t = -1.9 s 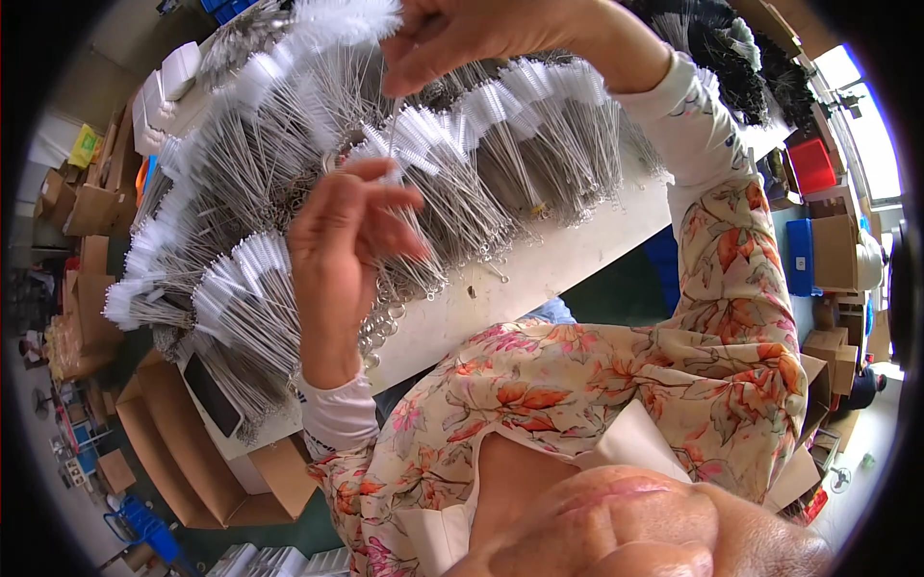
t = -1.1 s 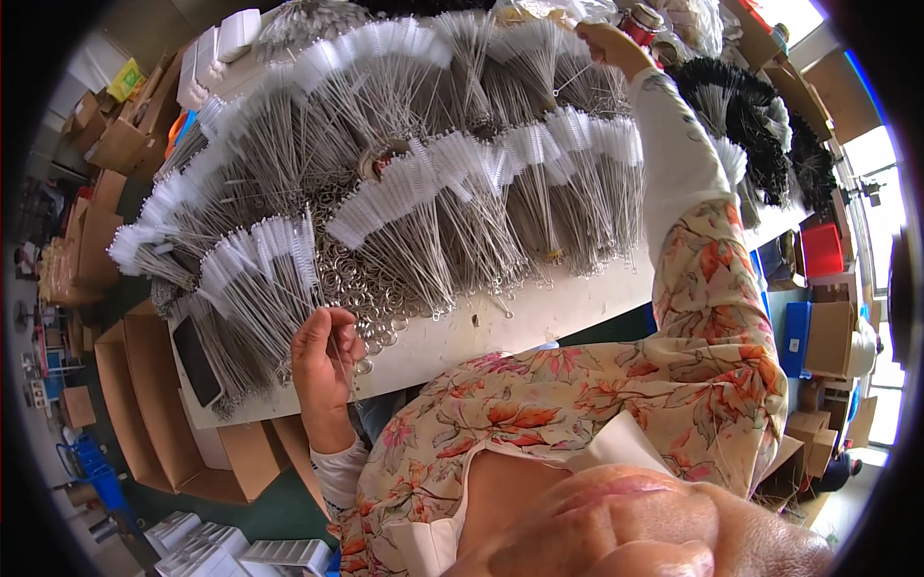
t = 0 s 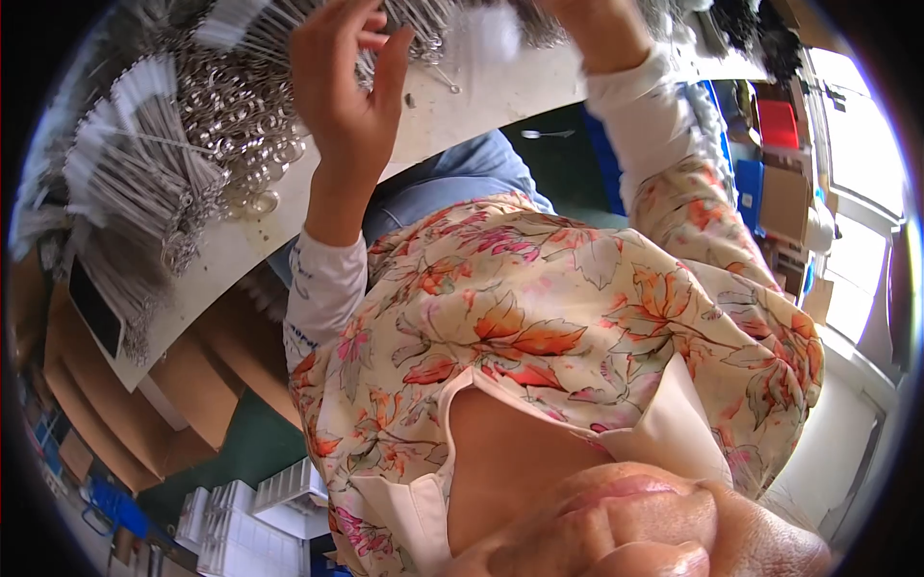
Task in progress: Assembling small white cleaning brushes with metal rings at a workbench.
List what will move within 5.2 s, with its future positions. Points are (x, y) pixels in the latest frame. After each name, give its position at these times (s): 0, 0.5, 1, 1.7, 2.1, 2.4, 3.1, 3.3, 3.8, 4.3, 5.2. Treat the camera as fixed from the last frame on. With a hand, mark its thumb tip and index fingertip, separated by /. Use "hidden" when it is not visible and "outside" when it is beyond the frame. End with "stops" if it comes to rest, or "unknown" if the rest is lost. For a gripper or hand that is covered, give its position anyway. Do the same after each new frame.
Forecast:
bunch of white wire brushes: (488, 32) (536, 38) (573, 45) (439, 73) (454, 48) (293, 131) (412, 83) (387, 116) stops
metal ring: hidden hidden hidden (291, 152) (275, 173) (267, 138) (307, 186) (309, 201) stops
small white wire brushes: hidden hidden hidden hidden hidden hidden hidden hidden (38, 248) (46, 253) (63, 263)
left hand: (415, 24)/outside (425, 140)/(416, 111) (332, 142)/(315, 129) (261, 158)/(270, 144) (285, 182)/(257, 148) (275, 162)/(245, 130) (160, 134)/(162, 133) (155, 134)/(146, 162) (60, 254)/(68, 250) (112, 265)/(112, 278) (83, 274)/(89, 259)
right hand: outside (443, 132)/(443, 126) (463, 116)/(463, 109) (325, 185)/(310, 174) (337, 194)/(313, 184) (284, 128)/(282, 148) (333, 175)/(320, 169) (320, 170)/(307, 167) outside outside (657, 12)/(662, 15)

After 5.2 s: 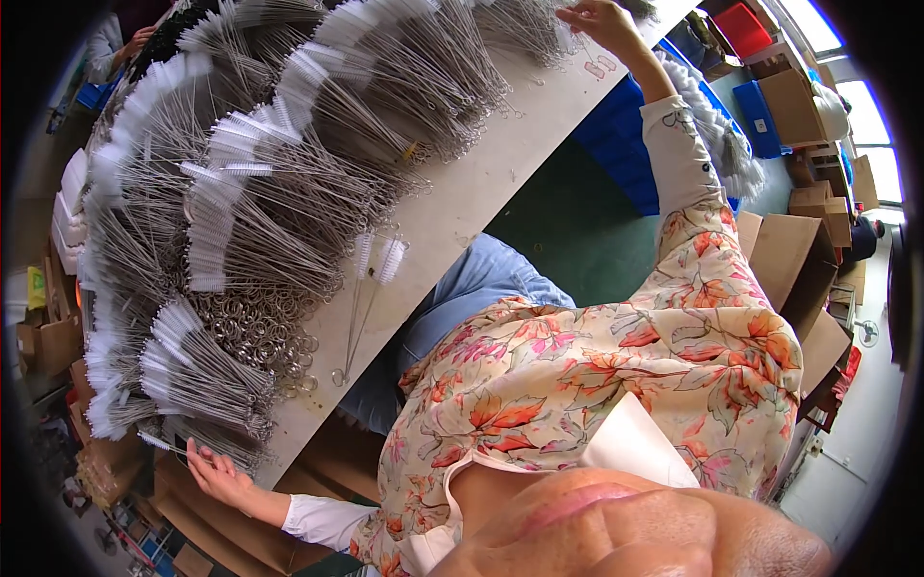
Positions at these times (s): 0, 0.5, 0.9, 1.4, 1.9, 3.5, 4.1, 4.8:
bunch of white wire brushes: (365, 296) (365, 296) (365, 296) (365, 296) (365, 296) (314, 409) (323, 411) (324, 415)
metal ring: (339, 378) (339, 378) (339, 378) (339, 378) (339, 378) (303, 417) (279, 408) (292, 388)
small white wire brushes: (166, 446) (187, 447) (196, 443) (202, 261) hidden hidden hidden hidden
bunch of white wire brushes: hidden hidden hidden (220, 254) (406, 208) (346, 391) (296, 399) (319, 398)
left hand: (187, 452)/(187, 438) (211, 454)/(211, 440) (215, 449)/(218, 430) (271, 254)/(247, 244) (384, 289)/(365, 272) (309, 412)/(298, 401) (281, 401)/(252, 395) (283, 390)/(280, 375)
right hand: (565, 19)/(573, 19) (560, 15)/(548, 10) outside (248, 275)/(218, 261) (372, 207)/(373, 213) (347, 394)/(346, 389) (270, 383)/(289, 387) (304, 373)/(291, 364)

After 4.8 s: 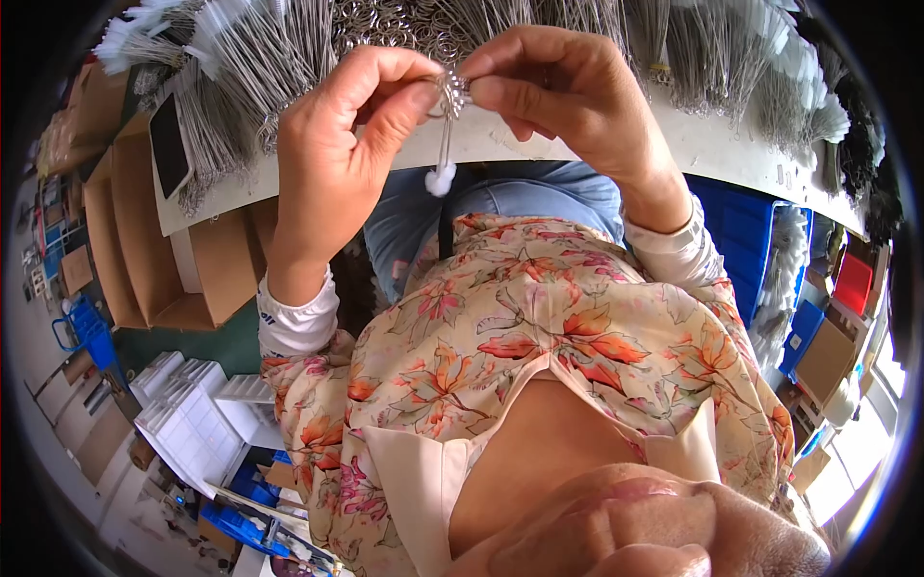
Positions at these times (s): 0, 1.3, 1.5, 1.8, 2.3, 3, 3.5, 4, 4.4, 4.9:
bunch of white wire brushes: (443, 151) (311, 262) (321, 248) hidden hidden hidden hidden hidden hidden hidden
metal ring: (449, 89) (362, 209) hidden hidden hidden hidden hidden hidden hidden hidden
bunch of white wire brushes: (450, 133) (314, 259) (323, 247) hidden hidden hidden hidden hidden hidden hidden
pair of white wire brushes: hidden hidden hidden hidden hidden hidden hidden hidden (135, 19) (164, 65)
left hand: (422, 85)/(430, 72) (360, 199)/(357, 201) (375, 211)/(368, 204) (368, 228)/(363, 224) outside outside outside unknown
right hand: (478, 92)/(464, 73) (456, 159)/(451, 150) (464, 160)/(458, 152) (450, 156)/(442, 149) outside unknown

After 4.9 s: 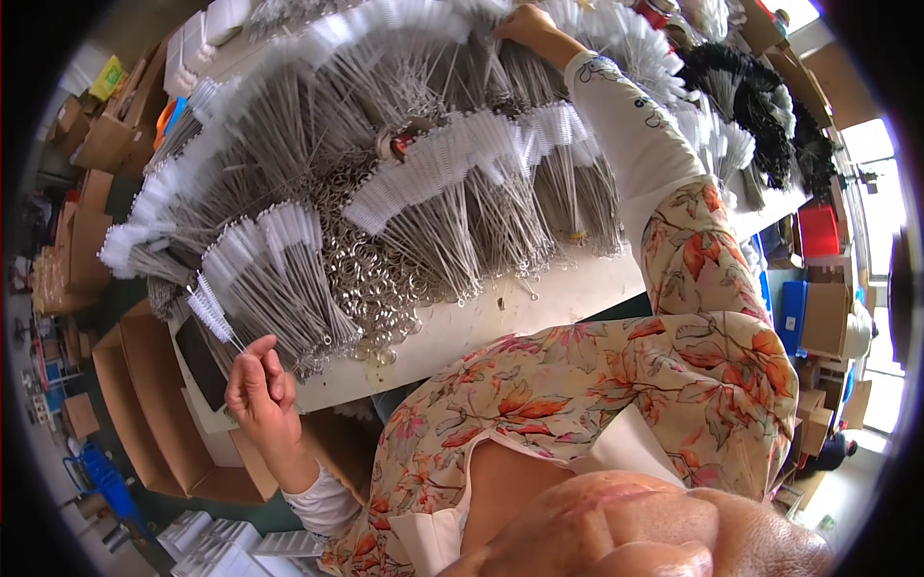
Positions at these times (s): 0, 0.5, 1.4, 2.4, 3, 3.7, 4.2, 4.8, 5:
pair of white wire brushes: (224, 326) (266, 311) hidden hidden hidden hidden hidden hidden hidden
bunch of white wire brushes: hidden hidden (551, 290) (536, 260) (431, 275) (538, 279) (425, 296) (415, 320) (414, 310)
metal ring: hidden hidden hidden hidden (402, 274) (414, 324) (412, 330) (405, 327) (402, 317)
left hand: (245, 358)/(266, 346) (270, 333)/(294, 321) (526, 311)/(534, 296) (420, 281)/(419, 267) (399, 284)/(401, 280) (412, 343)/(411, 332) (414, 361)/(401, 345) (401, 351)/(398, 332) (383, 334)/(379, 314)
right hand: outside outside (552, 230)/(531, 234) (539, 290)/(539, 285) (447, 308)/(439, 298) (442, 367)/(434, 363) (439, 353)/(433, 353) (422, 354)/(419, 349) (420, 353)/(417, 346)

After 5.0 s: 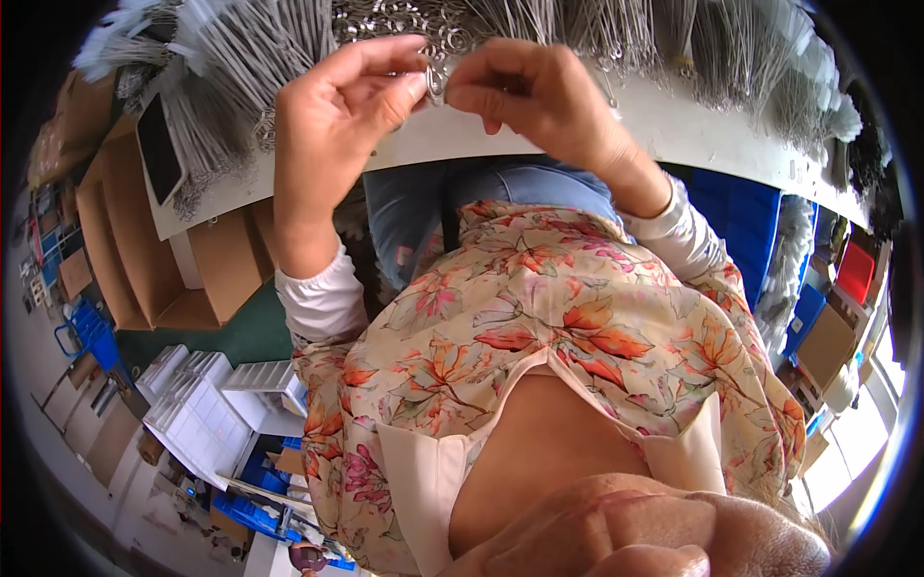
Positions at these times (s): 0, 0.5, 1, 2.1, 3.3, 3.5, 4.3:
bunch of white wire brushes: (450, 89) (522, 105) stops
metal ring: (435, 82) (434, 124) stops
small white wire brushes: hidden hidden (106, 78) (135, 80) (184, 78) hidden hidden
left hand: (402, 72)/(405, 46) (257, 14)/(246, 29) (114, 94)/(126, 92) (156, 101)/(158, 87) (203, 95)/(230, 77) (436, 14)/outside (593, 120)/(612, 96)
right hand: (456, 112)/(451, 108) (461, 6)/outside outside outside unknown

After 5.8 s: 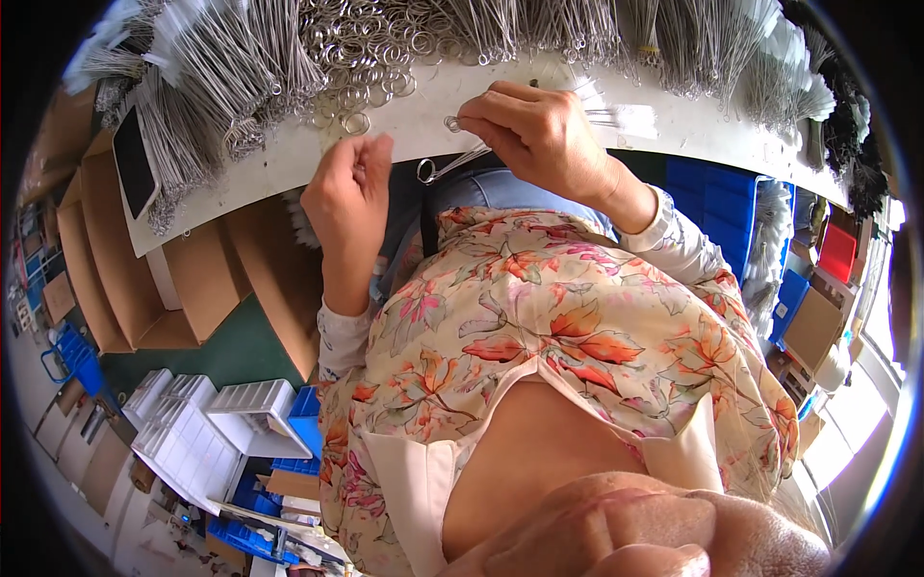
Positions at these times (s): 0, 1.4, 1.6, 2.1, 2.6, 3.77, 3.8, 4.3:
bunch of white wire brushes: (469, 156) (516, 169) (489, 150) (472, 141) (455, 157) (462, 149) (462, 149) (472, 150)
metal ring: (427, 170) (423, 118) (429, 100) (424, 75) (430, 93) (406, 108) (404, 106) (411, 91)
bunch of white wire brushes: (592, 118) (463, 137) (464, 83) (505, 145) (461, 157) (462, 149) (462, 149) (472, 150)
left hand: (391, 140)/(372, 147) (406, 129)/(412, 85) (416, 107)/(408, 62) (397, 82)/(404, 33) (410, 81)/(421, 78) (394, 114)/(398, 70) (395, 111)/(397, 68) (402, 96)/(399, 56)
right hand: (476, 124)/(473, 119) (462, 138)/(453, 145) (473, 97)/(453, 105) (450, 90)/(441, 78) (457, 97)/(443, 103) (431, 121)/(431, 100) (430, 120)/(430, 101) (427, 109)/(424, 85)

